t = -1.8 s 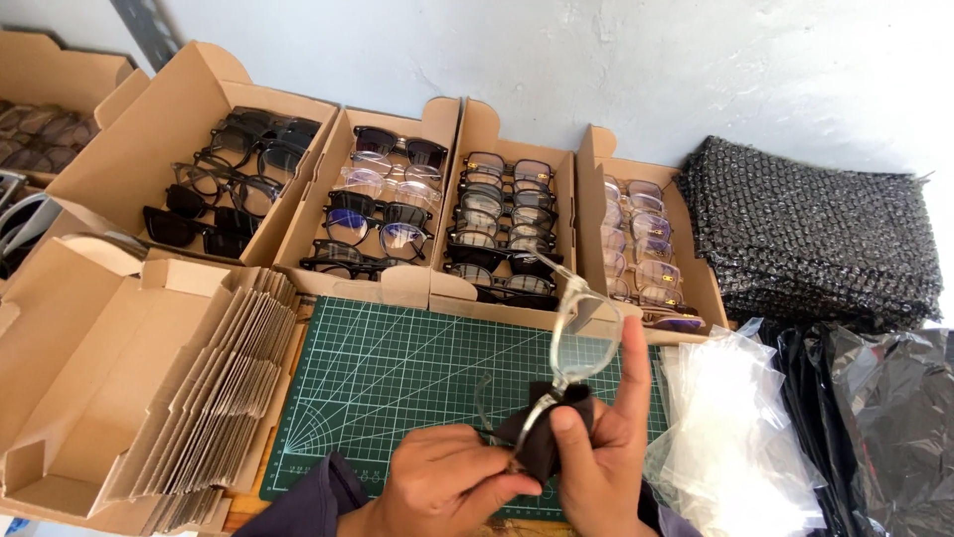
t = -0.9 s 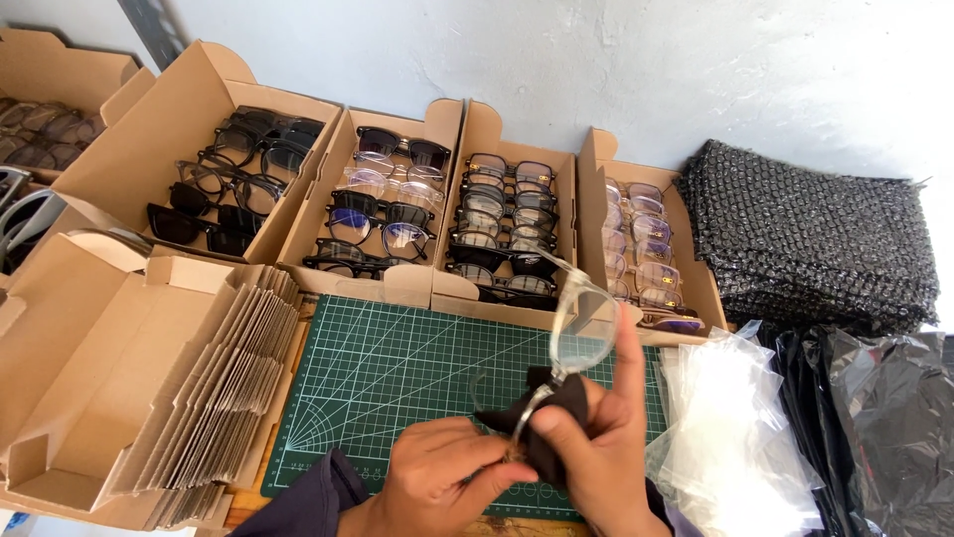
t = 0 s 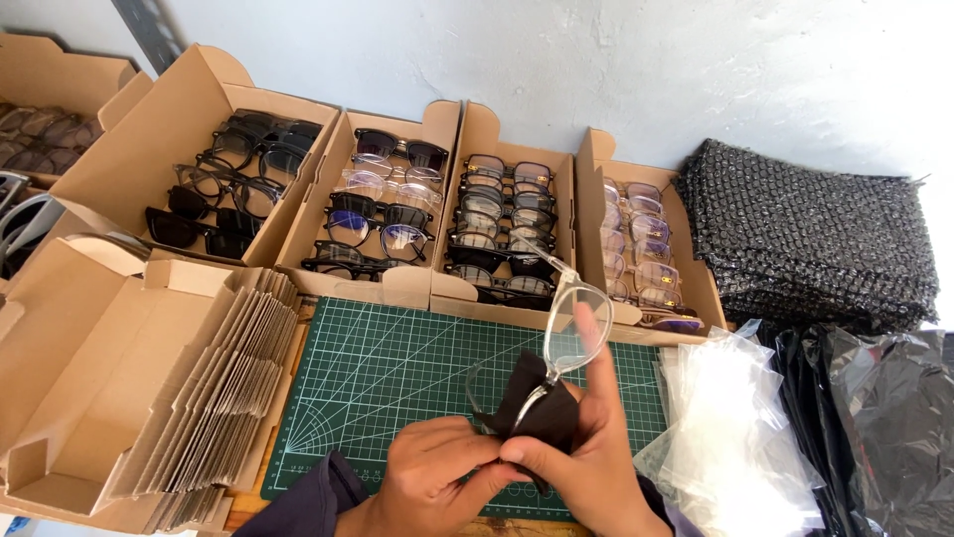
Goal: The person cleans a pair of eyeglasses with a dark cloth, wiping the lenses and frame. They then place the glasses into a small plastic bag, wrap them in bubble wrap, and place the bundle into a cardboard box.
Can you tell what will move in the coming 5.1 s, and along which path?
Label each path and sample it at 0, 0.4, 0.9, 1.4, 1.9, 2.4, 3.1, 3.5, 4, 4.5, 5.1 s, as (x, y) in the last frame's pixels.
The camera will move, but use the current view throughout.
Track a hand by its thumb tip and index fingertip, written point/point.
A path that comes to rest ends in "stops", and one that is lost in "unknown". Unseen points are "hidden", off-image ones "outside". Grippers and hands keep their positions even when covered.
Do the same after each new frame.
clear-framed eyeglasses: (553, 376) (543, 364) (558, 380) (564, 386) (560, 384) (569, 388) (567, 390) (567, 389) (571, 393) (568, 391) (568, 385)
dark cleaning cloth: (537, 409) (537, 406) (543, 409) (549, 425) stops
left hand: (524, 467)/(519, 462) (516, 456)/(507, 445) (522, 467)/(518, 463) (529, 475)/(520, 463) (527, 478)/(515, 471) (531, 483)/(523, 470) (521, 475)/(514, 465) (528, 482)/(520, 469) (529, 486)/(527, 472) (530, 488)/(523, 468) (498, 488)/(488, 386)
right hand: (509, 435)/(591, 308) (527, 415)/(590, 304) (527, 424)/(594, 310) (553, 403)/(596, 309) (504, 453)/(564, 313) (532, 436)/(573, 316) (527, 439)/(570, 321) (537, 433)/(578, 323) (524, 447)/(571, 327) (529, 446)/(579, 331) (516, 443)/(578, 348)

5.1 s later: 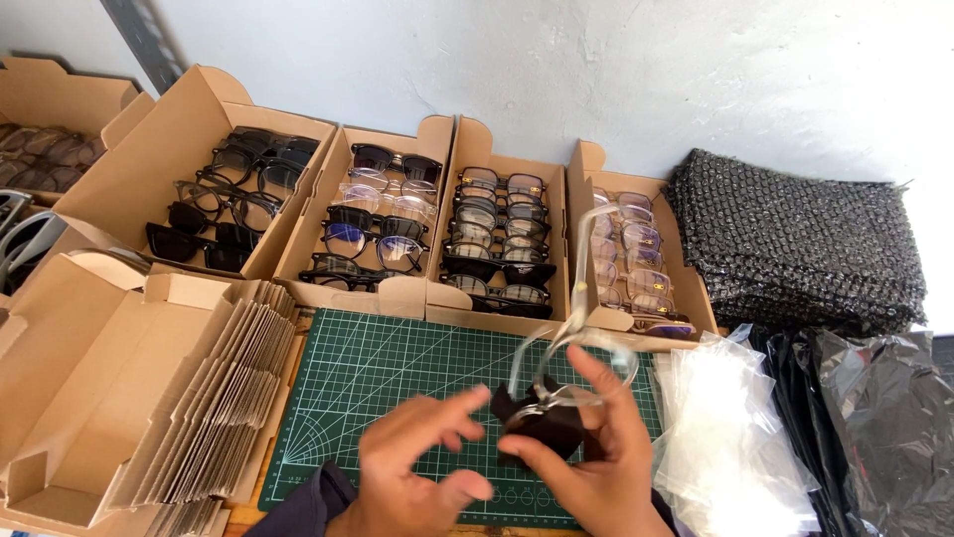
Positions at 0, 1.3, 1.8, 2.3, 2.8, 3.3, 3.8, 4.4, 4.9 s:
clear-framed eyeglasses: (558, 388) (463, 380) (474, 387) (508, 421) (509, 426) (498, 417) (473, 426) stops
dark cleaning cloth: (541, 421) (601, 358) (585, 350) (623, 352) (603, 355) (559, 365) (530, 393) (535, 409) (533, 401)
left hand: (487, 487)/(479, 389) (381, 374)/(384, 355) (396, 391)/(391, 370) (441, 428)/(444, 410) (444, 431)/(447, 410) (429, 427)/(434, 407) (394, 437)/(392, 412) (370, 441)/(377, 425) (385, 435)/(393, 418)
right hand: (507, 446)/(567, 352) (649, 390)/(669, 325) (597, 378)/(622, 305) (635, 354)/(657, 327) (626, 358)/(647, 327) (575, 366)/(585, 328) (552, 388)/(553, 384) (565, 401)/(571, 369) (560, 394)/(577, 402)

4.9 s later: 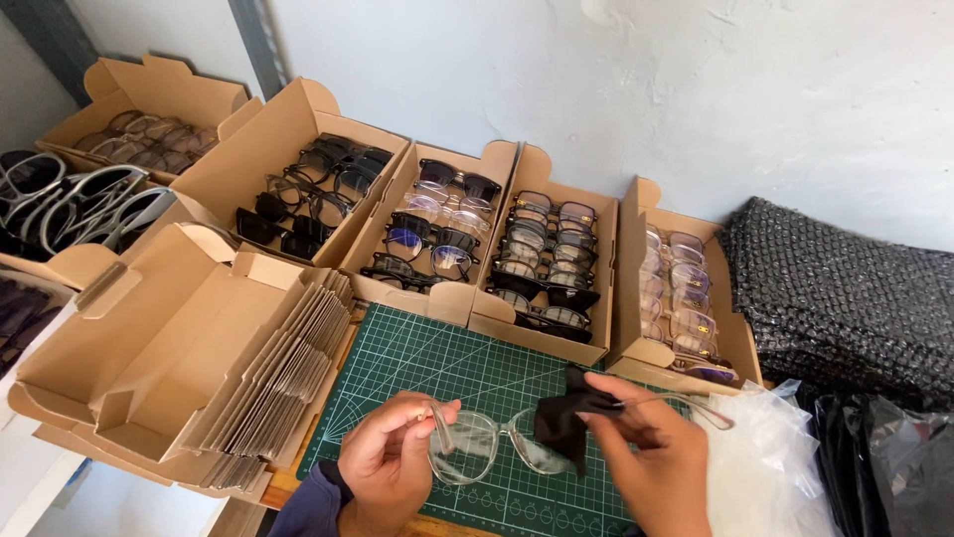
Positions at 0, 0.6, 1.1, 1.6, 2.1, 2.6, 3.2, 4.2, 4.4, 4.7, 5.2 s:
clear-framed eyeglasses: (504, 430) (512, 433) (515, 431) (523, 437) (524, 437) (527, 436) (518, 423) (511, 431) (510, 426) (495, 424) (493, 428)
dark cleaning cloth: (568, 416) (572, 417) (607, 403) (673, 384) (651, 378) (667, 379) (707, 433) (628, 493) (546, 495) (620, 479) (596, 487)
left hand: (429, 422)/(437, 409) (441, 427)/(448, 411) (443, 427)/(448, 410) (448, 438)/(452, 411) (451, 432)/(459, 411) (459, 437)/(461, 412) (469, 427)/(466, 412) (531, 496)/(521, 476) (502, 495)/(515, 491) (521, 501)/(521, 478) (518, 493)/(515, 482)
right hand: (595, 414)/(612, 424) (597, 411)/(601, 380) (632, 404)/(643, 376) (691, 392)/(719, 371) (670, 391)/(687, 368) (685, 384)/(704, 364) (738, 433)/(759, 443) (687, 492)/(662, 427) (595, 486)/(576, 427) (656, 474)/(674, 404) (617, 491)/(649, 398)

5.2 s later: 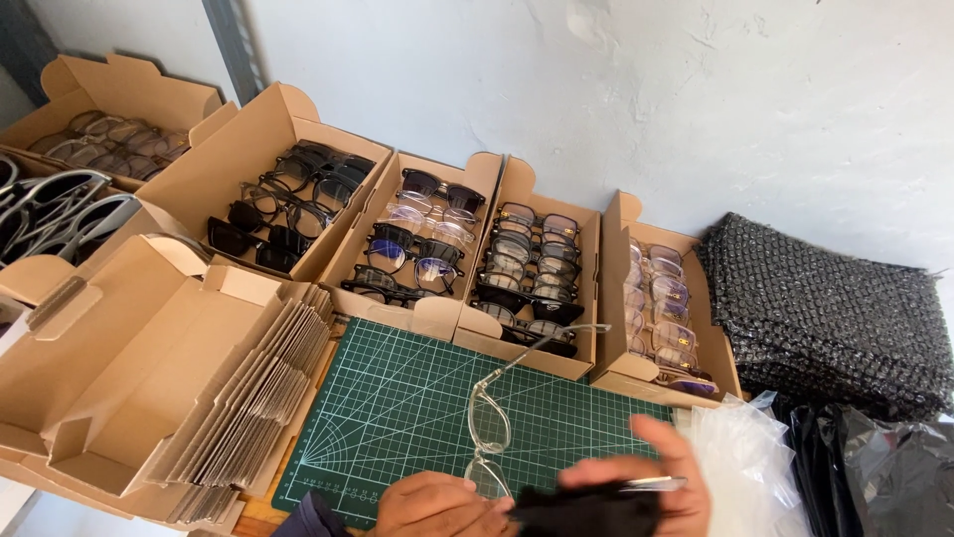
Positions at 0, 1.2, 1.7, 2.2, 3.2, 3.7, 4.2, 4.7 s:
clear-framed eyeglasses: (481, 452) (479, 447) (476, 440) (512, 516) (496, 409) (500, 408) (525, 425) (534, 437)
dark cleaning cloth: (587, 512) (570, 510) (567, 524) (706, 531) (638, 414) (586, 429) (615, 423) (609, 420)
left hand: (508, 521)/(505, 509) (511, 507)/(510, 514) (516, 530)/(516, 513) (440, 409)/(448, 345) (398, 416)/(398, 388) (405, 419)/(407, 391) (433, 436)/(432, 412) (446, 444)/(445, 421)
right hand: (609, 516)/(638, 418) (625, 489)/(598, 430) (566, 506)/(577, 448) (710, 522)/(691, 430) (632, 405)/(647, 426) (634, 430)/(595, 401) (586, 434)/(607, 425) (600, 417)/(656, 378)

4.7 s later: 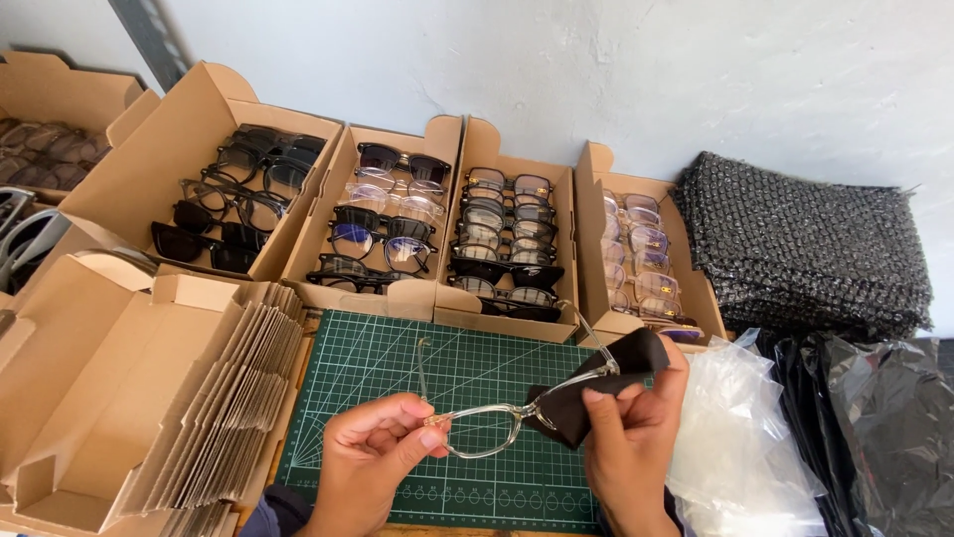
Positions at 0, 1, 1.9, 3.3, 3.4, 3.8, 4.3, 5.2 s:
clear-framed eyeglasses: (525, 412) (531, 413) (515, 409) (521, 392) (515, 385) (501, 374) (501, 368) (506, 454)
dark cleaning cloth: (599, 385) (590, 391) (582, 387) (543, 400) stops
left hand: (436, 430)/(433, 407) (443, 443)/(431, 420) (426, 441)/(419, 423) (444, 422)/(447, 387) (440, 415)/(445, 378) (423, 407)/(430, 397) (422, 406)/(440, 385) (419, 424)/(428, 388)
right hand: (590, 384)/(643, 336) (579, 387)/(657, 309) (587, 383)/(616, 323) (603, 371)/(626, 319) (598, 374)/(620, 325) (590, 376)/(593, 363) (616, 371)/(653, 361) (606, 360)/(605, 324)

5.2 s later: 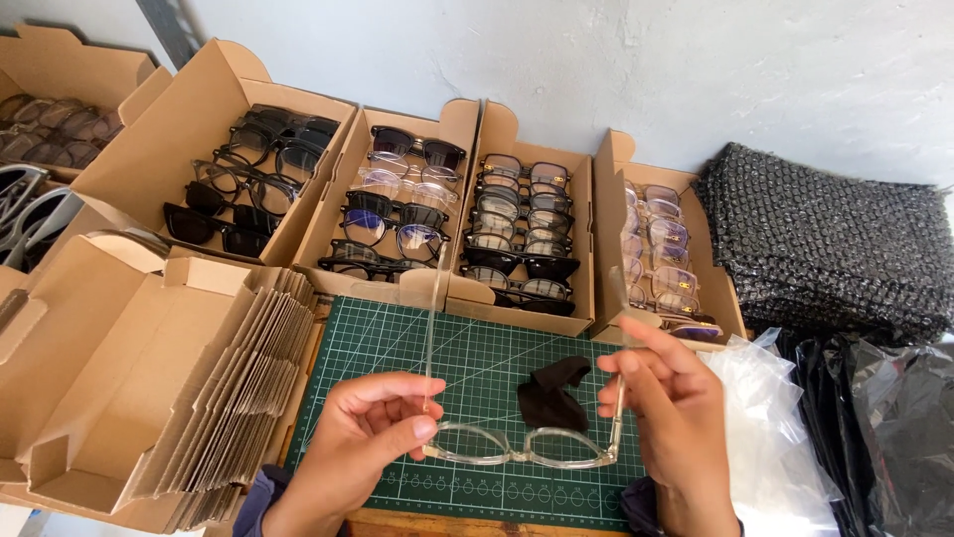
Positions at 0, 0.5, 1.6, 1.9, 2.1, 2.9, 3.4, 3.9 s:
clear-framed eyeglasses: (519, 453) (515, 445) (524, 370) (520, 382) (530, 387) (690, 478) outside outside
small clear plastic bag: hidden hidden hidden hidden hidden (840, 464) (804, 456) (813, 476)
left hand: (431, 420)/(440, 383) (419, 400)/(427, 377) (448, 407)/(451, 389) (452, 417)/(450, 378) (452, 412)/(444, 358) (576, 410)/(630, 378) (700, 481)/(706, 487) (766, 493)/(749, 462)
right hand: (625, 360)/(623, 322) (595, 349)/(580, 313) (576, 381)/(558, 375) (514, 410)/(511, 378) (523, 406)/(511, 383) (670, 487)/(719, 491) outside outside

